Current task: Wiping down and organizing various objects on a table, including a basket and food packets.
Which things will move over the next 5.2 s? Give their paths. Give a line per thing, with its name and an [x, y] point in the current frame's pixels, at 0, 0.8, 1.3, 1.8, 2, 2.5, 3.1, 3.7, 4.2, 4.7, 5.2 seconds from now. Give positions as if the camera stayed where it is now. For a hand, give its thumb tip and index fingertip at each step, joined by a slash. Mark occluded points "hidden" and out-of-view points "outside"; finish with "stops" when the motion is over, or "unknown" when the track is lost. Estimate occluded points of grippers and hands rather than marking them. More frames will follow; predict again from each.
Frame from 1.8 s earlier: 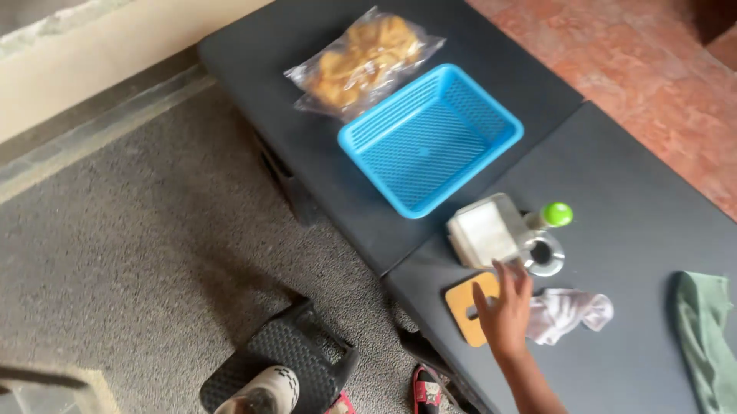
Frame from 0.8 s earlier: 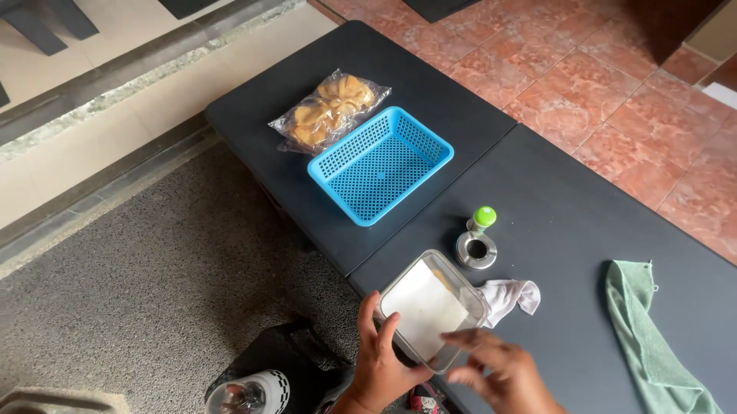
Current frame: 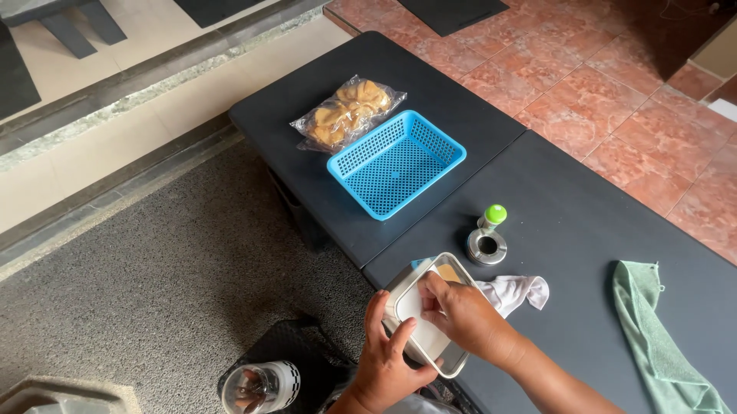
clear tissue box with white napkins: [432, 314] [370, 300] [377, 318] [373, 343] [324, 343] [373, 273] [402, 240] [421, 240] stops
green cleaning cloth: [656, 343] [656, 343] [656, 343] [656, 343] [656, 343] [656, 343] [699, 365] [639, 380] outside [656, 399] [576, 388]
left hand: [436, 359]/[410, 318] [388, 343]/[332, 310] [390, 362]/[348, 332] [383, 390]/[339, 354] [341, 390]/[285, 361] [373, 312]/[335, 281] [398, 275]/[362, 246] [588, 387]/[598, 322] [576, 378]/[562, 354] [602, 319]/[618, 320] [505, 403]/[507, 387]
right hand: [426, 313]/[429, 297] [466, 347]/[472, 333] [387, 330]/[383, 311] [383, 340]/[388, 334] [384, 374]/[387, 357] [572, 334]/[601, 314] [708, 368]/[704, 373] [644, 403]/[640, 374] outside outside outside

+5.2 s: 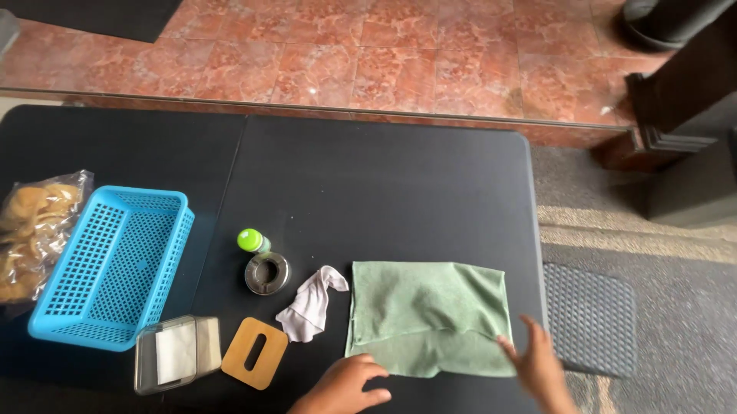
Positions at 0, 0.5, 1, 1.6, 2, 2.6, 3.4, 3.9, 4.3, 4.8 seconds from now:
green cleaning cloth: [430, 319] [448, 270] [398, 179] [361, 203] [361, 203] [361, 205] [363, 208] [391, 245] [350, 311] [486, 222]
small white cloth: [311, 305] [312, 298] [266, 309] [117, 289] [136, 283] stops
small bottle with green cap: [253, 241] [253, 241] [253, 241] [253, 241] [265, 243] [111, 301] [120, 323] [112, 318] stops
round metal ashtray: [266, 274] [266, 274] [266, 274] [266, 274] [266, 274] [266, 274] [266, 274] [266, 274] [242, 284] [252, 295]
left hand: [384, 392]/[383, 368] [343, 298]/[331, 283] [247, 292]/[236, 290] [164, 247]/[151, 231] [291, 255]/[264, 230] [132, 303]/[94, 298] [145, 324]/[104, 310] [307, 305]/[271, 254] [273, 297]/[213, 265] [283, 311]/[226, 274]
right hand: [493, 337]/[517, 314] [440, 262]/[459, 240] [387, 179]/[390, 167] [351, 213]/[347, 193] [348, 212]/[347, 191] [352, 210]/[350, 185] [354, 210]/[353, 186] [412, 225]/[408, 210] [348, 341]/[327, 329] [482, 213]/[479, 200]

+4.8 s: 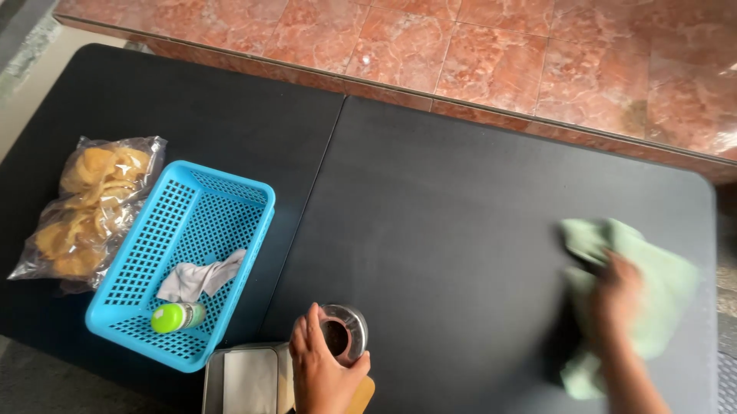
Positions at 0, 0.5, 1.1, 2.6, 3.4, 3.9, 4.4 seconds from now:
green cleaning cloth: [628, 299] [457, 321] [394, 288] [372, 186] [590, 214] [690, 226] [395, 139]
round metal ashtray: [339, 334] [373, 335] [360, 352] [360, 283] stops
left hand: [365, 354]/[310, 300] [393, 358]/[347, 298] [387, 373]/[332, 316] [465, 302]/[439, 269] [441, 299]/[418, 266] [447, 299]/[421, 267] [455, 302]/[430, 271]
right hand: [603, 276]/[601, 258] [468, 323]/[462, 300] [403, 315]/[385, 286] [361, 181]/[355, 167] [591, 216]/[588, 200] [655, 213]/[655, 207] [385, 142]/[387, 127]

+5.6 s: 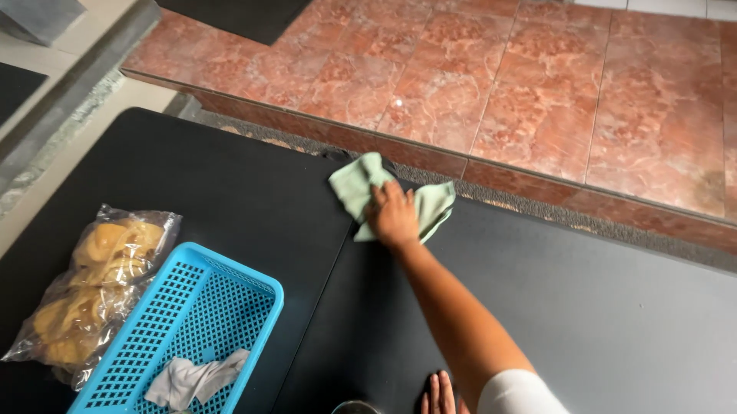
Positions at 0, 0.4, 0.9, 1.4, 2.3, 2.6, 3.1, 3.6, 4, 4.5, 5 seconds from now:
green cleaning cloth: [389, 201] [686, 272] [403, 271] outside outside outside outside outside hidden hidden hidden
round metal ashtray: [355, 409] [355, 409] [355, 409] [355, 409] outside outside outside hidden hidden hidden hidden
right hand: [370, 208]/[378, 186] [655, 255]/[662, 254] [416, 274]/[412, 262] outside outside outside outside outside unknown

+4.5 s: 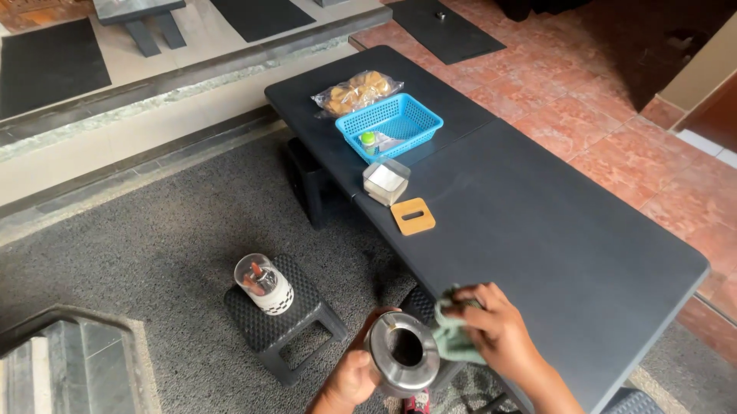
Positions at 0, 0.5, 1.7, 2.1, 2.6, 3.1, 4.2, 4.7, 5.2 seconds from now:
green cleaning cloth: [458, 330] [441, 347] [441, 353] [429, 347] [444, 320] [435, 342] [435, 351] [428, 343] [417, 354]
round metal ashtray: [402, 352] [397, 350] [395, 319] [390, 326] [398, 337] [398, 346] [388, 332] [389, 335] [382, 337]
left hand: [372, 353]/[399, 315] [363, 325]/[403, 326] [376, 317]/[369, 299] [396, 350]/[373, 302] [381, 334]/[383, 310] [379, 318]/[393, 313] [366, 311]/[382, 305] [365, 310]/[375, 315] [373, 322]/[370, 307]
right hand: [457, 333]/[442, 321] [440, 353]/[422, 339] [438, 333]/[439, 316] [428, 346]/[413, 332] [442, 327]/[426, 314] [430, 346]/[411, 335] [433, 319]/[421, 305] [433, 303]/[420, 302] [413, 316]/[405, 313]

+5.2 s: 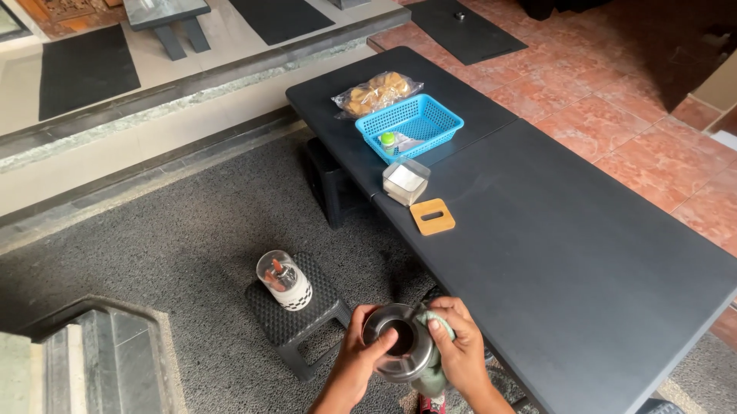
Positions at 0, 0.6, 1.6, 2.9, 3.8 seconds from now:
green cleaning cloth: [433, 359] [442, 332] [428, 371] [557, 300] [514, 339]
round metal ashtray: [398, 340] [410, 346] [403, 343] [415, 227] [462, 197]
left hand: [390, 324]/[386, 310] [374, 338]/[391, 313] [365, 332]/[378, 309] [426, 251]/[390, 221] [469, 220]/[445, 188]
right hand: [430, 320]/[422, 317] [439, 319]/[432, 317] [428, 303]/[418, 313] [546, 294]/[573, 287] [518, 353]/[515, 338]

